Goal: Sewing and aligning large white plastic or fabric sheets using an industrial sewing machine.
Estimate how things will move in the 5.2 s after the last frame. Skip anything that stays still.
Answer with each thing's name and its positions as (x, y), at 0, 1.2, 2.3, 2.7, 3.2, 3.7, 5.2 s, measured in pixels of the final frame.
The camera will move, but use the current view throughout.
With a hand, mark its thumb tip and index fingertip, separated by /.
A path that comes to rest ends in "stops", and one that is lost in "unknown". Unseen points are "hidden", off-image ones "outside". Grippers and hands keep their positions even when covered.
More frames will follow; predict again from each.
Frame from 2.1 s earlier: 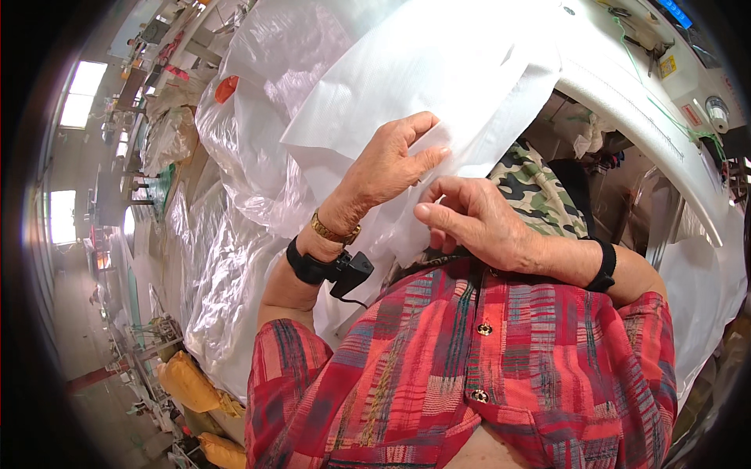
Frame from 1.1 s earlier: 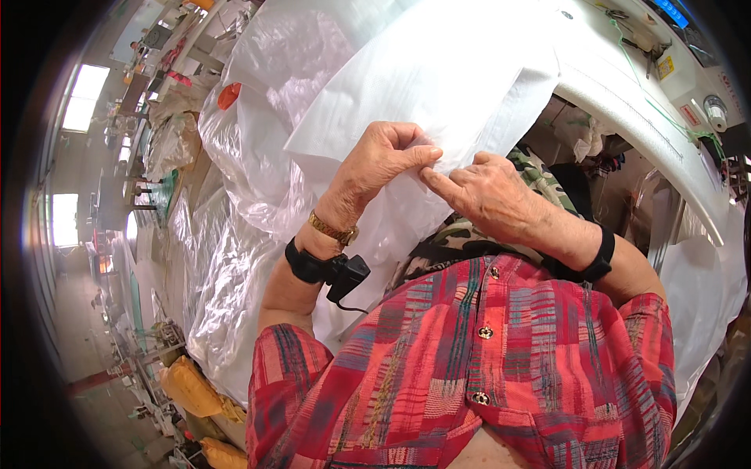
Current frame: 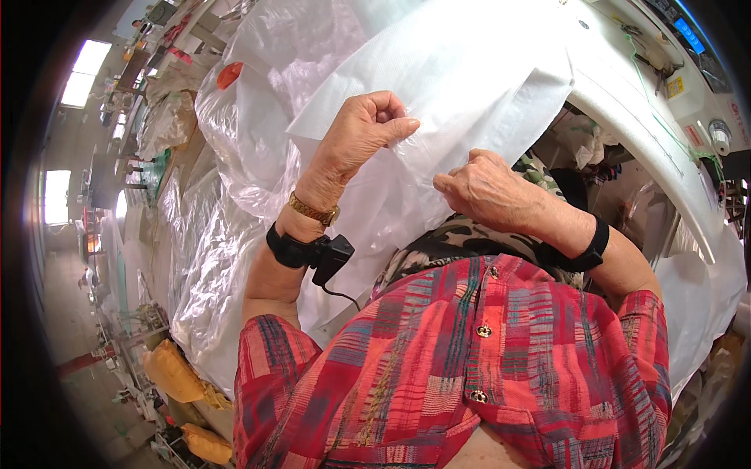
large white woven plastic sheet with clear liner: (393, 80) (393, 80) (414, 87) (454, 55) (411, 55) (401, 61) (398, 83)
left hand: (416, 123)/(406, 125) (416, 131)/(409, 138) (474, 194)/(468, 203) (482, 179)/(473, 187) (488, 200)/(480, 209) (511, 202)/(501, 214) (532, 215)/(522, 211)
right hand: (456, 196)/(462, 194) (474, 213)/(467, 197) (466, 246)/(470, 238) (528, 104)/(518, 101) (510, 101)/(504, 103) (560, 12)/(570, 21) (567, 35)/(567, 33)

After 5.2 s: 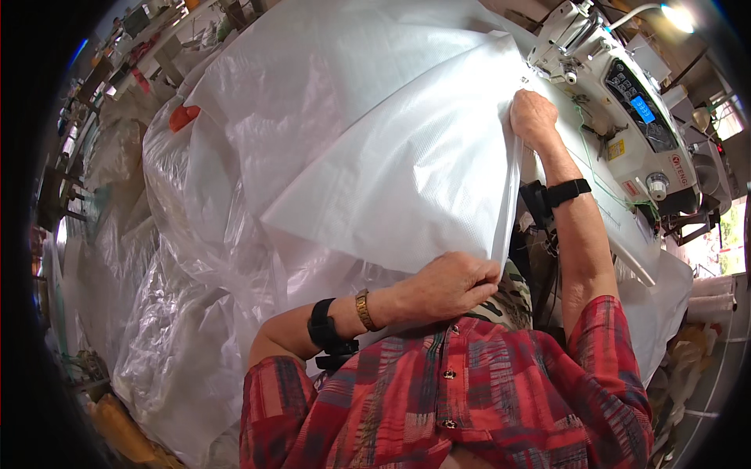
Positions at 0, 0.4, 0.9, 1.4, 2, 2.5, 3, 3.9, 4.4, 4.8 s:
large white woven plastic sheet with clear liner: (364, 158) (359, 155) (358, 155) (360, 148) (364, 130) (376, 117) (373, 112) (383, 102) (384, 90) (381, 99)
left hand: (495, 288)/(485, 284) (498, 262)/(487, 261) (498, 226)/(489, 228) (502, 226)/(492, 229) (509, 196)/(498, 198) (504, 200)/(494, 203) (500, 174)/(490, 180) (501, 170)/(498, 173) (497, 144)/(489, 143) (507, 134)/(500, 137)
right hand: (522, 110)/(521, 107) (526, 104)/(525, 103) (522, 98)/(526, 99) (522, 115)/(523, 115) (523, 109)/(526, 110) (520, 116)/(521, 117) (512, 103)/(511, 104) (511, 132)/(511, 133) (501, 116)/(500, 112) (515, 114)/(516, 110)

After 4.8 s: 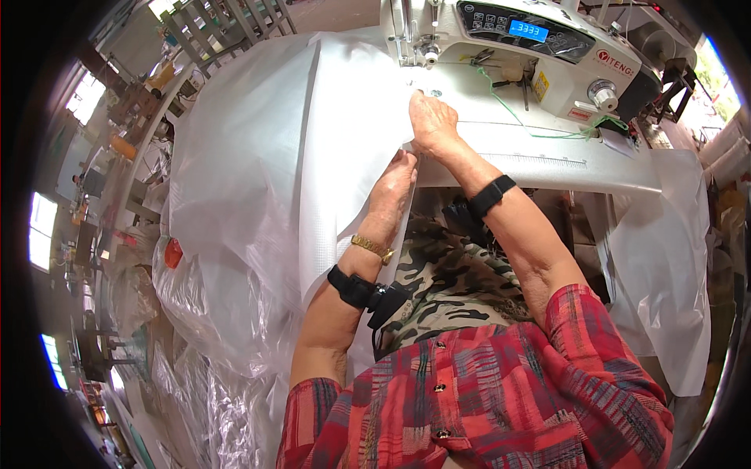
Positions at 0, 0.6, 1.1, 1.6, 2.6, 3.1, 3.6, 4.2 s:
large white woven plastic sheet with clear liner: (293, 188) (289, 186) (279, 185) (273, 174) (283, 188) (286, 181) (281, 165) (291, 157)
left hand: (414, 150)/(411, 156) (429, 167)/(434, 144) (353, 145)/(357, 151) (326, 125)/(332, 127) (386, 133)/(400, 126) (386, 121)/(395, 116) (386, 107)/(392, 108) (383, 100)/(393, 97)
right hand: (418, 121)/(418, 116) (411, 135)/(416, 133) (420, 143)/(418, 134) (409, 134)/(408, 137) (414, 138)/(416, 133) (410, 133)/(415, 126) (412, 122)/(418, 119) (413, 116)/(418, 117)

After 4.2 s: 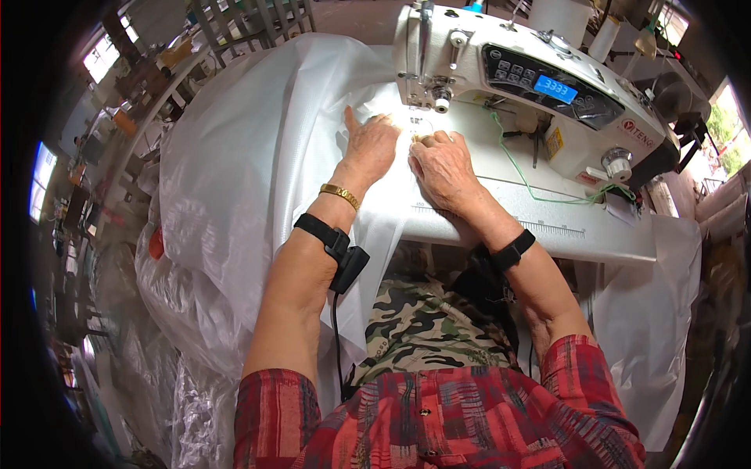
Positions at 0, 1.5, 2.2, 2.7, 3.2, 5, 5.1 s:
large white woven plastic sheet with clear liner: (282, 182) (304, 212) (268, 266) (273, 257) (262, 268) stops
left hand: (385, 133)/(396, 130) (244, 154)/(238, 156) (193, 294)/(182, 280) (348, 322)/(342, 300) (351, 303)/(343, 304) (336, 318)/(332, 314) (334, 327)/(330, 323)
right hand: (414, 158)/(419, 158) (426, 167)/(416, 156) (426, 194)/(426, 184) (370, 293)/(376, 302) (425, 309)/(402, 282) (389, 327)/(385, 333) (387, 345)/(378, 350)

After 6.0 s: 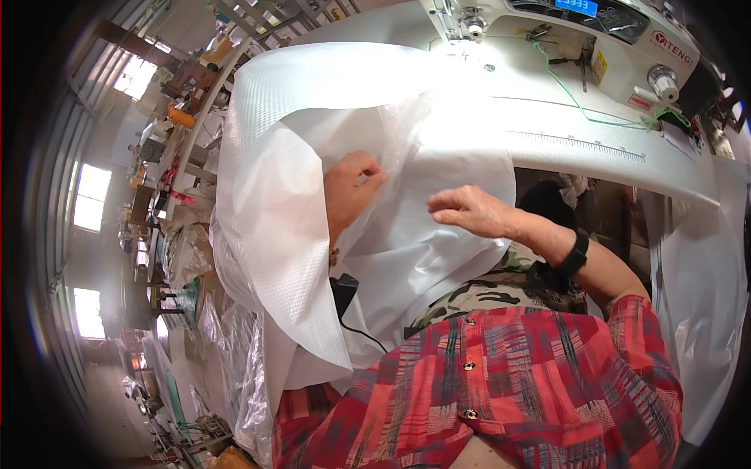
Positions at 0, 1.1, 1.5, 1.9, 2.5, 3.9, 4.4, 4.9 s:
large white woven plastic sheet with clear liner: (346, 211) (333, 202) (336, 195) (342, 203) (356, 199) (361, 195) (354, 187) (360, 195)
left hand: (385, 177)/(375, 172) (415, 193)/(429, 168) (318, 67)/(333, 35) (346, 56)/(329, 67) (447, 202)/(442, 206) (440, 194)/(441, 195) (434, 178)/(422, 198) (457, 190)/(452, 202)
right hand: (436, 219)/(431, 205) (504, 196)/(494, 216) (497, 198)/(486, 212) (478, 193)/(470, 207) (459, 231)/(470, 245) (444, 211)/(437, 213) (502, 218)/(507, 218) (460, 244)/(472, 241)

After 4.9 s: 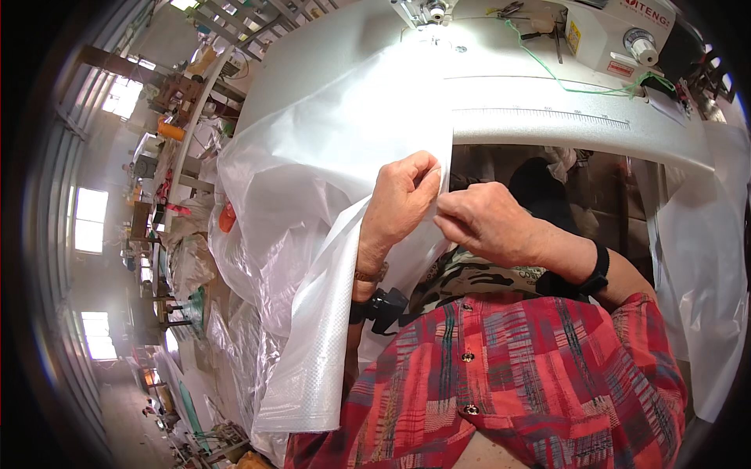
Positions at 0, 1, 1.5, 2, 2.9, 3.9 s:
large white woven plastic sheet with clear liner: (340, 182) (332, 177) (332, 200) (358, 213) (364, 224) (357, 215)
left hand: (436, 169)/(432, 181) (434, 195)/(427, 198) (450, 195)/(442, 200) (464, 203)/(460, 196) (478, 204)/(477, 195) (479, 204)/(477, 199)
right hand: (443, 222)/(455, 219) (423, 245)/(419, 237) (453, 57)/(459, 59) (454, 46)/(467, 50) (450, 51)/(455, 47) (451, 65)/(453, 63)

